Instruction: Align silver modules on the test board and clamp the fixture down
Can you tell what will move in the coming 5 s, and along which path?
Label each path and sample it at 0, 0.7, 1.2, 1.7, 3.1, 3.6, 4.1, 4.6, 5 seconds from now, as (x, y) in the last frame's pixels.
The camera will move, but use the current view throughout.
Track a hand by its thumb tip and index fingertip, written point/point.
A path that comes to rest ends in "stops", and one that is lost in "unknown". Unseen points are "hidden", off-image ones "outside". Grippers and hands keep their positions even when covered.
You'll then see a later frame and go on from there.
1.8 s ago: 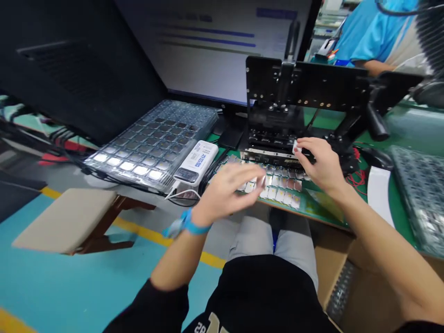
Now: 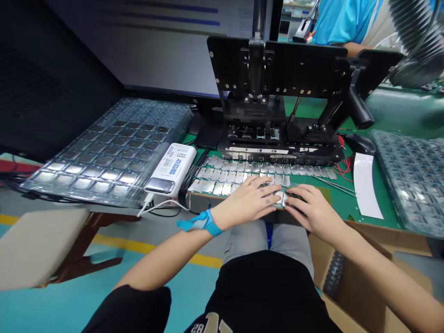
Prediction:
black toggle clamp lever: (259, 14) (259, 14) (259, 14) (259, 14) outside (253, 107) (253, 108) (254, 101) (254, 101)
black toggle clamp lever: (358, 108) (358, 108) (358, 108) (358, 108) (359, 116) (362, 121) outside (379, 13) (379, 13)
small silver module: (284, 199) (270, 159) (248, 132) (248, 134) hidden hidden hidden hidden hidden
small silver module: (279, 197) (236, 134) (233, 130) (235, 132) hidden hidden hidden hidden hidden
left hand: (277, 211)/(279, 199) (236, 144)/(241, 141) (230, 133)/(236, 130) (233, 135)/(239, 135) (274, 33)/outside (281, 104)/(268, 109) (276, 104)/(267, 106) (300, 158)/(300, 142) (312, 136)/(305, 133)
right hand: (288, 207)/(286, 201) (272, 169)/(267, 164) (247, 136)/(244, 137) (247, 138)/(243, 140) (341, 125)/(340, 117) (341, 126)/(340, 116) (376, 61)/(390, 28) (315, 143)/(315, 139) (318, 141)/(318, 137)

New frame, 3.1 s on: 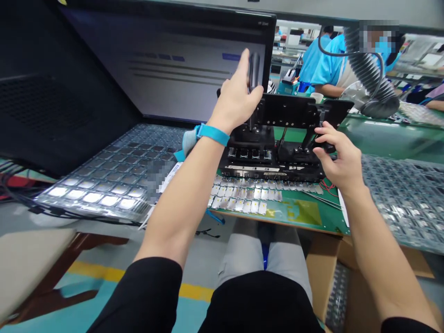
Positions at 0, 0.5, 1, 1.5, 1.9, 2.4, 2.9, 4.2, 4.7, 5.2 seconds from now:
black toggle clamp lever: (255, 69) (249, 136) (249, 137) (249, 133) stops
black toggle clamp lever: (327, 143) (330, 147) (340, 76) (329, 83) stops
small silver module: hidden hidden hidden hidden hidden (285, 170) (108, 134) hidden hidden hidden
small silver module: hidden hidden hidden hidden (302, 158) (303, 161) (227, 180) hidden hidden hidden
small silver module: hidden hidden hidden hidden hidden hidden hidden hidden (255, 205) (260, 214)
left hand: (264, 89)/(259, 56) (269, 134)/(261, 137) (265, 135)/(260, 136) (290, 175)/(289, 162) (299, 157)/(293, 154) (283, 175)/(288, 174) (105, 135)/(102, 131) (135, 132)/(134, 131) (247, 212)/(253, 203) (258, 221)/(260, 213)
right hand: (315, 150)/(314, 144) (315, 150)/(314, 143) (332, 108)/(337, 91) (302, 163)/(302, 159) (304, 161)/(304, 157) (307, 166)/(304, 159) (238, 186)/(223, 185) (235, 224)/(228, 223) (273, 221)/(269, 211) (267, 223)/(268, 216)

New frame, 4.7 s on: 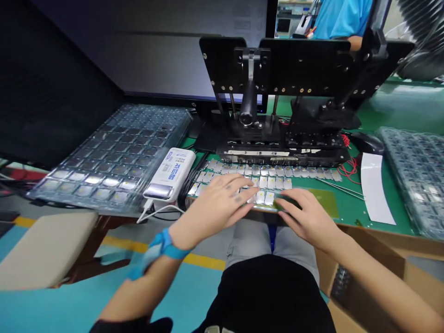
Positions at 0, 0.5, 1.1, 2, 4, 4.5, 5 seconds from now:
black toggle clamp lever: (248, 104) (248, 104) (248, 104) (248, 104) (242, 112) (247, 116) (246, 116)
black toggle clamp lever: (379, 14) (379, 14) (379, 14) (379, 14) hidden (371, 121) (366, 120)
small silver module: (269, 198) (274, 206) (322, 144) (315, 140) hidden hidden hidden
small silver module: (260, 197) (267, 205) (300, 148) (306, 140) hidden hidden hidden
left hand: (251, 205)/(258, 194) (264, 213)/(267, 204) (301, 153)/(302, 145) (305, 146)/(307, 142) (266, 96)/(262, 125) (266, 99)/(264, 125) (262, 100)/(267, 124)
right hand: (281, 213)/(277, 202) (275, 215)/(276, 207) (324, 149)/(319, 142) (321, 145)/(311, 143) unknown

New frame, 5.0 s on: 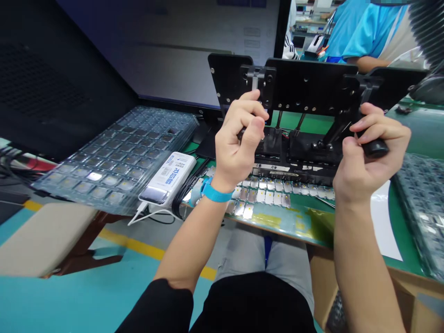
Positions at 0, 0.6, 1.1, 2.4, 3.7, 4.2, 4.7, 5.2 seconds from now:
black toggle clamp lever: (244, 131) (242, 130) (246, 132) (236, 131) hidden hidden hidden (247, 120)
black toggle clamp lever: (373, 144) (372, 147) (371, 148) (374, 145) (368, 135) stops
small silver module: hidden hidden hidden hidden hidden hidden outside (412, 246)
left hand: (260, 118)/(265, 141) (256, 124)/(262, 137) (255, 126)/(263, 135) (253, 130)/(258, 131) unknown
right hand: (355, 137)/(356, 143) (356, 136)/(356, 144) (357, 136)/(356, 143) (354, 133)/(356, 138) (351, 222)/(342, 216) (430, 274)/(431, 268) outside outside

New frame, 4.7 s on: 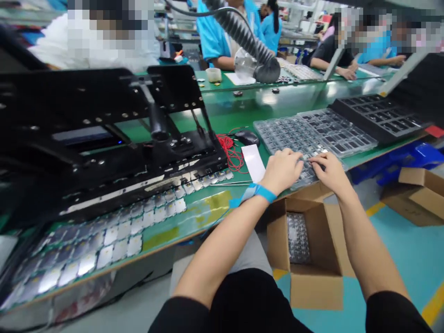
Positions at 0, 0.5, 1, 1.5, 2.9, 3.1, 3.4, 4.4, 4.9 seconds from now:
small silver module: (302, 159) (259, 182) (188, 220) (156, 239) (152, 237) (152, 237) (152, 237) hidden hidden
small silver module: (310, 160) (313, 160) (260, 186) (172, 229) (163, 232) (163, 232) (163, 232) hidden hidden
small silver module: hidden hidden hidden hidden (324, 160) (312, 152) (295, 143) (183, 219) (180, 227)
left hand: (302, 162)/(303, 158) (307, 150)/(307, 150) (204, 220)/(205, 212) (155, 241)/(163, 231) (131, 264)/(133, 246) (126, 257)/(132, 239) (130, 256)/(139, 243) (164, 248)/(168, 238) (164, 249)/(169, 237)
right hand: (312, 163)/(306, 161) (316, 163)/(317, 159) unknown

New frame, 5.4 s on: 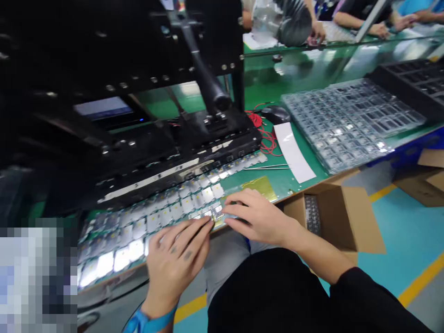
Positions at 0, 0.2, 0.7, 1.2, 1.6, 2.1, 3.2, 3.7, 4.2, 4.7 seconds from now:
small silver module: hidden hidden (330, 115) (289, 158) (230, 203) (225, 206) (229, 201) hidden hidden hidden
small silver module: hidden hidden hidden hidden hidden hidden (283, 150) (234, 196) stops
left hand: (206, 232)/(216, 223) (205, 235)/(215, 226) (224, 222)/(228, 213) (230, 223)/(228, 211) (229, 224)/(227, 211) (225, 224)/(227, 212) (229, 223)/(230, 210) (227, 224)/(228, 211) (223, 221)/(228, 211) (230, 222)/(230, 209)
right hand: (227, 221)/(221, 216) (291, 159)/(282, 158) (330, 119)/(326, 119) (280, 178)/(272, 169) (231, 207)/(229, 198) (231, 212)/(226, 206) (286, 159)/(279, 147) (236, 203)/(234, 194) (330, 103)/(323, 99) unknown

